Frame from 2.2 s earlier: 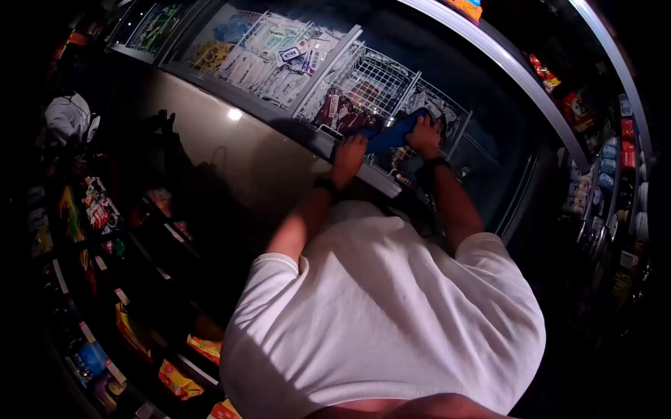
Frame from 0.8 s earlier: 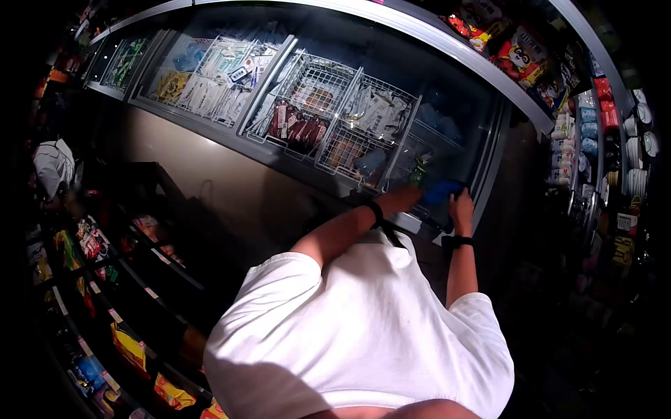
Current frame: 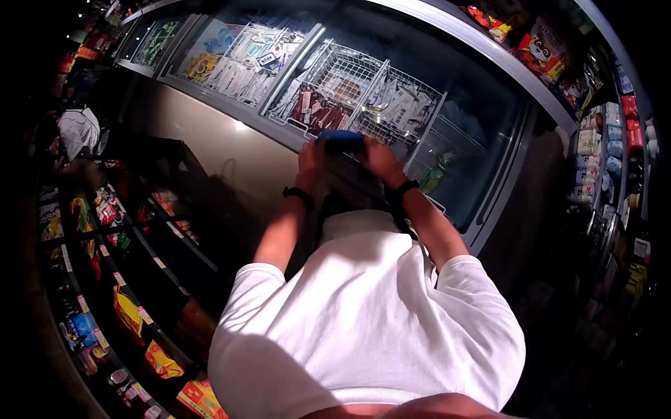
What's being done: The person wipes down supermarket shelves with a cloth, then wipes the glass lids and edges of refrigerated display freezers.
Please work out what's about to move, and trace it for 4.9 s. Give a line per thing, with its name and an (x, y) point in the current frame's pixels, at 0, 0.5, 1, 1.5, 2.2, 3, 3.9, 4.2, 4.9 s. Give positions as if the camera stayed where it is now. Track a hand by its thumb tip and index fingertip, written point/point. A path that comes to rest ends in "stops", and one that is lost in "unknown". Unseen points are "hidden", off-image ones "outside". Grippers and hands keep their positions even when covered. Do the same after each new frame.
blue cleaning cloth: (341, 141) (437, 164) (346, 147) (423, 156) (354, 153) (244, 112) (202, 96) (189, 121) (123, 228)
left hand: (328, 153)/(330, 138) (406, 181)/(423, 169) (334, 173)/(343, 165) (395, 182)/(397, 168) (325, 165)/(333, 161) (241, 131)/(241, 126) (206, 117)/(207, 115) (185, 128)/(186, 127) (114, 230)/(112, 230)
right hand: (361, 154)/(366, 142) (461, 174)/(467, 172) (358, 142)/(355, 128) (442, 172)/(462, 164) (370, 179)/(387, 183) (248, 105)/(249, 115) (197, 107)/(205, 105) (188, 126)/(193, 121) (131, 229)/(136, 236)

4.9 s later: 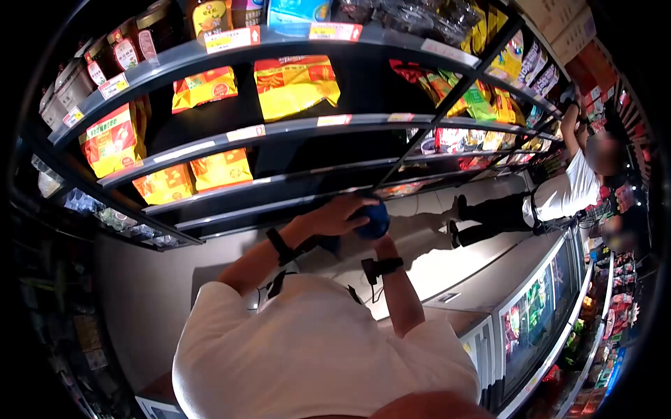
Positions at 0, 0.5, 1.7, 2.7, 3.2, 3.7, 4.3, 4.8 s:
blue cleaning cloth: (370, 220) (376, 111) hidden (373, 76) (408, 64) (355, 61) (361, 62) (475, 77)
left hand: (368, 229)/(378, 216) (309, 131)/(313, 110) (292, 112)/(282, 95) (332, 96)/(326, 86) (400, 61)/(401, 71) (333, 72)/(330, 81) (344, 59)/(348, 78) (481, 94)/(468, 91)
right hand: (365, 215)/(355, 205) (373, 99)/(389, 89) (360, 71)/(358, 62) (376, 78)/(375, 59) (405, 66)/(416, 47) (339, 70)/(353, 46) (366, 78)/(371, 50) (481, 84)/(476, 75)

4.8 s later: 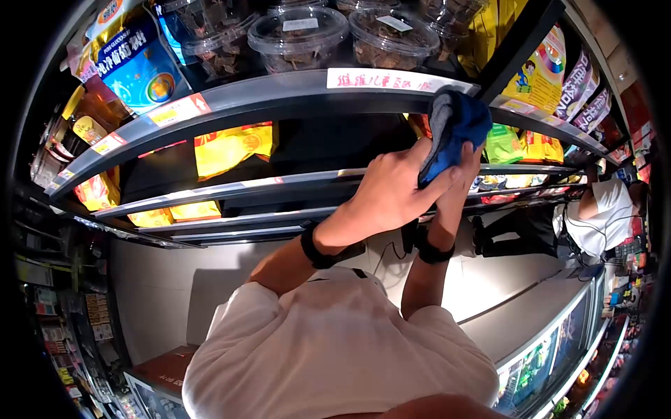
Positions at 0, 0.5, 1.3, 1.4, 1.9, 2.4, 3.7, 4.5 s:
blue cleaning cloth: (455, 128) (271, 127) (393, 190) (391, 187) (313, 192) (304, 198) outside outside
left hand: (449, 173)/(428, 162) (259, 176)/(244, 140) (382, 215)/(384, 193) (386, 213)/(388, 190) (297, 201)/(308, 199) (292, 203)/(300, 201) outside (400, 412)/outside
right hand: (469, 139)/(468, 115) (255, 148)/(266, 112) (398, 206)/(414, 186) (394, 200)/(407, 179) (321, 211)/(321, 188) (305, 213)/(312, 195) outside (391, 409)/(399, 413)

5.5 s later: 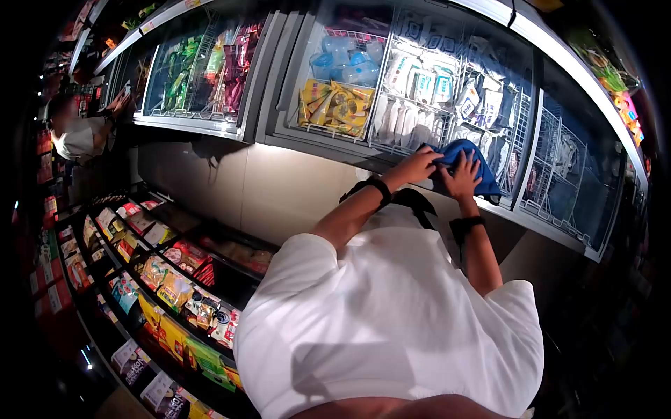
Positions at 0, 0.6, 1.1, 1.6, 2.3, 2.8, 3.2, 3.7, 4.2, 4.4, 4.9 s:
blue cleaning cloth: (467, 166) (414, 106) (320, 51) (421, 25) (381, 19) (512, 108) (473, 102) (323, 58) (492, 108) (514, 158) (426, 145)
left hand: (436, 169)/(442, 158) (285, 100)/(274, 85) (276, 101)/(271, 85) (275, 102)/(272, 86) (280, 101)/(278, 88) (283, 100)/(278, 92) (280, 103)/(277, 91) (286, 101)/(279, 92) (298, 105)/(287, 88) (328, 116)/(321, 97) (347, 149)/(350, 130)
right hand: (440, 168)/(463, 152) (413, 111)/(410, 90) (303, 59)/(303, 46) (416, 30)/(416, 21) (372, 14)/(370, 9) (506, 107)/(513, 100) (466, 98)/(482, 99) (313, 61)/(318, 47) (487, 103)/(500, 97) (512, 149)/(526, 145) (415, 145)/(430, 132)

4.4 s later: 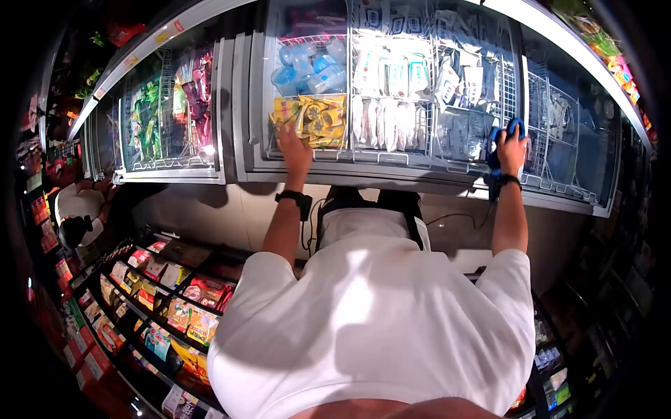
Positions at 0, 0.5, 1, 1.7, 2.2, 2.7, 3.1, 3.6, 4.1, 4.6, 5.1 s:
blue cleaning cloth: (507, 138) (411, 149) (341, 145) (363, 112) (297, 118) (466, 169) (318, 150) (516, 192) (470, 179) (353, 143) (293, 162)
left hand: (303, 139)/(291, 121) (330, 171)/(328, 152) (344, 169)/(337, 147) (347, 127)/(340, 108) (316, 151)/(307, 142) (442, 184)/(445, 178) (297, 160)/(292, 159) (509, 206)/(509, 191) (465, 171)/(447, 172) (340, 149)/(328, 156) (275, 167)/(273, 161)
right hand: (503, 129)/(517, 122) (400, 151)/(413, 133) (343, 169)/(340, 146) (471, 175)/(486, 170) (471, 163)/(489, 162) (474, 174)/(486, 171) (486, 200)/(482, 185) (511, 223)/(523, 202) (482, 210)/(483, 195) (472, 202)/(475, 195) (353, 212)/(341, 190)

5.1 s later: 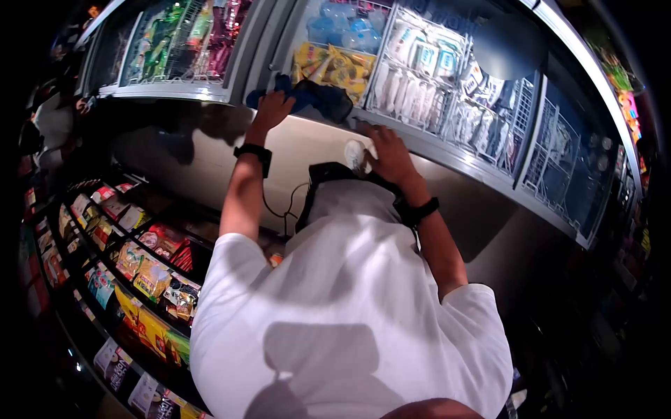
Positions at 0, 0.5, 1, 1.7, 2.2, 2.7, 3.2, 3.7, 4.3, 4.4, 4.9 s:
blue cleaning cloth: (309, 98) (361, 91) (268, 82) (349, 94) (488, 162) (479, 148) (512, 150) (515, 160) (509, 177) (508, 176) (552, 208)
left hand: (288, 98)/(287, 93) (344, 116)/(353, 111) (240, 108)/(253, 98) (329, 132)/(339, 111) (454, 175)/(474, 173) (422, 159)/(435, 156) (478, 185)/(483, 182) (492, 200)/(494, 191) (495, 209)/(497, 198) (492, 201)/(492, 192) (544, 231)/(541, 229)
right hand: (369, 155)/(363, 127) (336, 118)/(334, 92) (254, 107)/(248, 83) (383, 169)/(381, 147) (440, 212)/(466, 201) (445, 168)/(461, 145) (493, 184)/(504, 157) (505, 194)/(508, 174) (502, 202)/(504, 198) (504, 205)/(506, 199) (545, 229)/(549, 222)

